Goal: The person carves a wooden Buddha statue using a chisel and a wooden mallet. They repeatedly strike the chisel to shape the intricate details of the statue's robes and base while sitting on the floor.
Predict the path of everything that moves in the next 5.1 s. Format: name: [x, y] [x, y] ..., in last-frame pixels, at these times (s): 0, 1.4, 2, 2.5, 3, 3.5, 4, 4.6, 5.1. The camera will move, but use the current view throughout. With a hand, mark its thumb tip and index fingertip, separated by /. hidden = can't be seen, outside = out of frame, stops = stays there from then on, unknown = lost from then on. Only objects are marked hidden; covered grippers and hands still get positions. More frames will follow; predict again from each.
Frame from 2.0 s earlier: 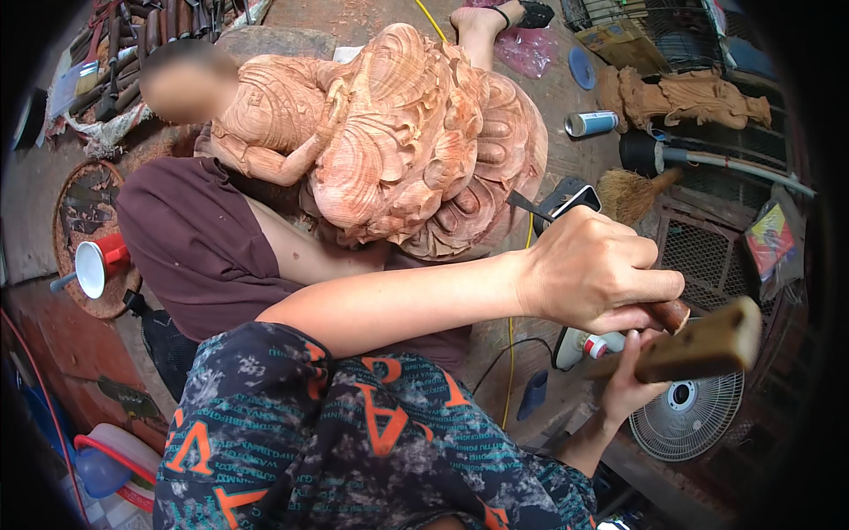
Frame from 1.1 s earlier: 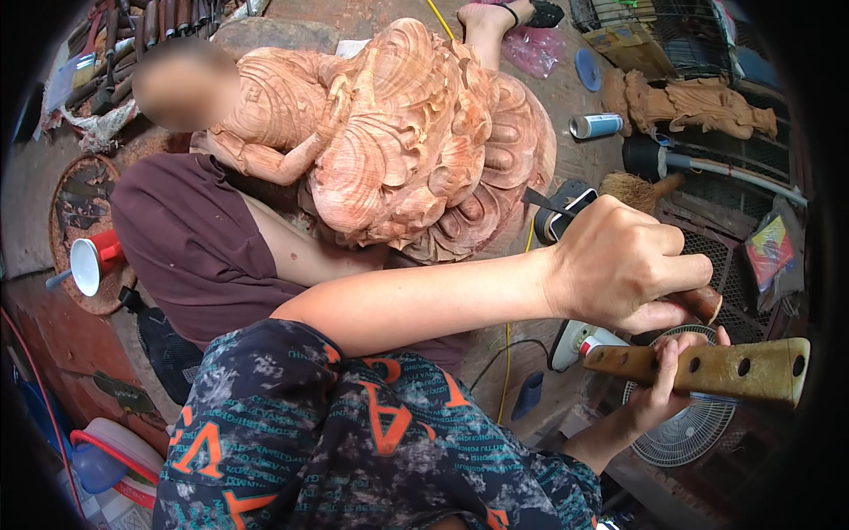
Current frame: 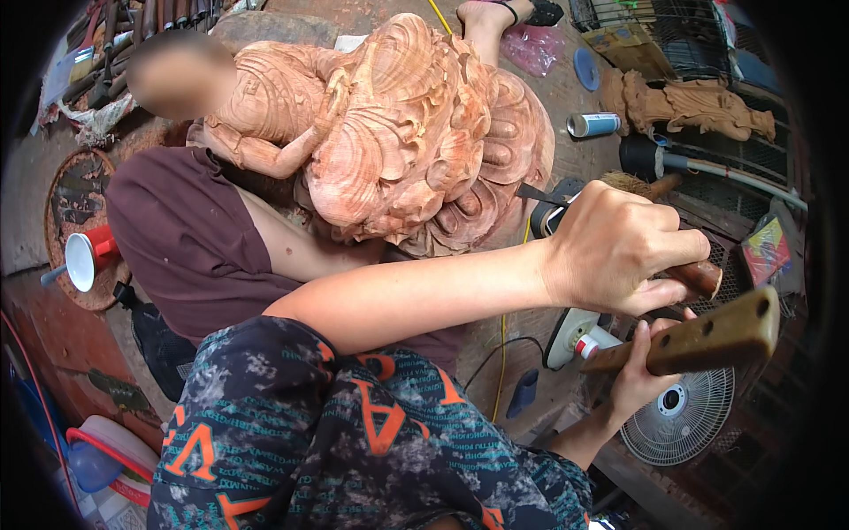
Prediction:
wooden-handled chisel: [621, 238] [605, 275] [600, 288] [604, 262] [591, 185] [613, 204] [604, 255] [533, 383] [572, 309]
flat wooden mallet with holes: [683, 344] [668, 371] [663, 368] [662, 343] [510, 269] [488, 267] [487, 268] [509, 227] [628, 388]
left hand: [674, 287]/[689, 259] [641, 334]/[680, 298] [636, 354]/[675, 324] [652, 324]/[682, 287] [648, 220]/[614, 169] [668, 244]/[627, 190] [608, 218]/[621, 225] [586, 404]/[589, 347] [624, 366]/[605, 352]
right hand: [641, 322]/[674, 309] [640, 348]/[679, 337] [623, 357]/[670, 336] [615, 337]/[652, 319] [464, 302]/[488, 263] [448, 289]/[472, 262] [446, 291]/[471, 267] [452, 289]/[479, 260] [586, 370]/[627, 352]

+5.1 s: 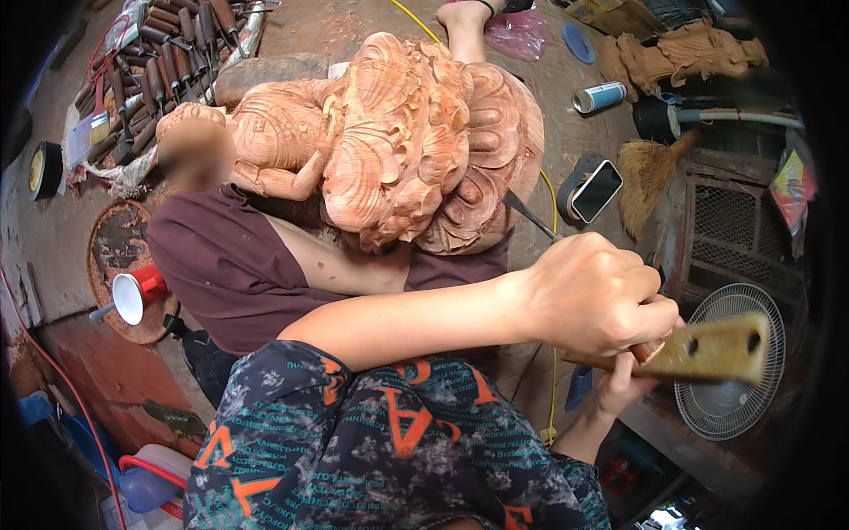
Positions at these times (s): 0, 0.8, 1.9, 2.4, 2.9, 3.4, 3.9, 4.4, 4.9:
wooden-handled chisel: [588, 276] [588, 270] [591, 273] [592, 272] [600, 260] [601, 249] [584, 280] [507, 173] [495, 159]
flat wooden mallet with holes: [670, 355] [671, 359] [671, 357] [668, 378] [685, 356] [673, 339] [666, 376] [648, 266] [697, 246]
left hand: [652, 328]/[627, 314] [644, 308]/[631, 297] [639, 324]/[631, 307] [628, 314]/[623, 297] [658, 285]/[638, 274] [650, 273]/[642, 263] [643, 306]/[616, 296] [590, 156]/[563, 184] [561, 139]/[532, 160]
right hand: [624, 342]/[664, 318] [628, 340]/[661, 325] [623, 341]/[671, 328] [629, 341]/[662, 333] [658, 336]/[694, 319] [641, 333]/[667, 322] [632, 346]/[670, 331] [608, 302]/[640, 258] [647, 247]/[677, 228]

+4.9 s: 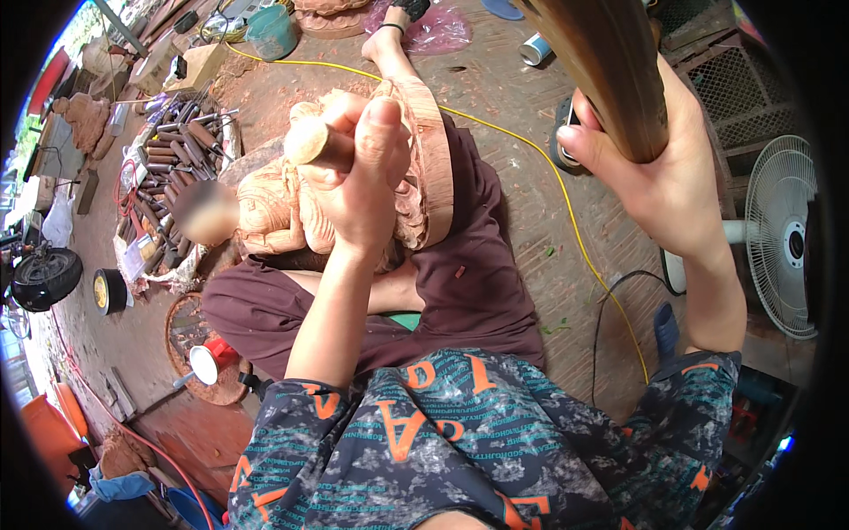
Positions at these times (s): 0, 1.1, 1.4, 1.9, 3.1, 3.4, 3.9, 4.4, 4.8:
wooden-handled chisel: [341, 152] [334, 215] [354, 203] hidden [522, 152] [518, 134] [495, 119] [490, 107] [544, 243]
flat wooden mallet with holes: [624, 93] [512, 135] [501, 134] [511, 194] [728, 194] [736, 177] [694, 151] [697, 138] [707, 257]
left hand: [383, 102]/[383, 132] [371, 177]/[390, 180] [399, 178]/[410, 156] [397, 197]/[377, 169] [610, 165]/[554, 143] [599, 129]/[552, 112] [575, 93]/[522, 76] [566, 72]/[515, 53] [620, 301]/[607, 267]
right hand: [565, 135]/[581, 91] [586, 141]/[532, 73] [592, 157]/[550, 78] [614, 176]/[556, 117] [677, 191]/[712, 112] [677, 180]/[704, 123] [657, 184]/[674, 149] [661, 184]/[679, 114] [646, 277]/[683, 216]

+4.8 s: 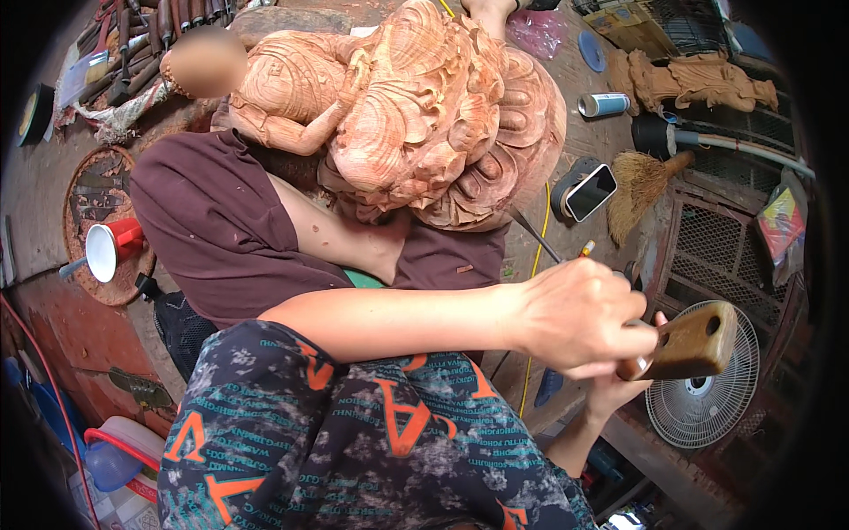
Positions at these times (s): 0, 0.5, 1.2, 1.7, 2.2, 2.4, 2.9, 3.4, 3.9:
wooden-handled chisel: [580, 291] [534, 315] [476, 282] [488, 282] [471, 323] [475, 304] [426, 284] [100, 36] hidden
flat wooden mallet with holes: [659, 354] [615, 364] [544, 437] [562, 408] [545, 355] [535, 335] [506, 274] [481, 256] [523, 236]
left hand: [614, 361]/[625, 338] [561, 367]/[579, 319] [494, 270]/[502, 277] [512, 270]/[518, 271] [484, 342]/[509, 311] [504, 329]/[518, 288] [460, 324]/[478, 267] [109, 48]/[108, 23] [113, 52]/[102, 50]
right hand: [612, 344]/[655, 319] [572, 343]/[619, 321] [562, 383]/[579, 380] [586, 378]/[608, 367] [528, 359]/[555, 337] [496, 347]/[518, 327] [469, 304]/[487, 278] [446, 304]/[463, 272] [485, 266]/[495, 240]

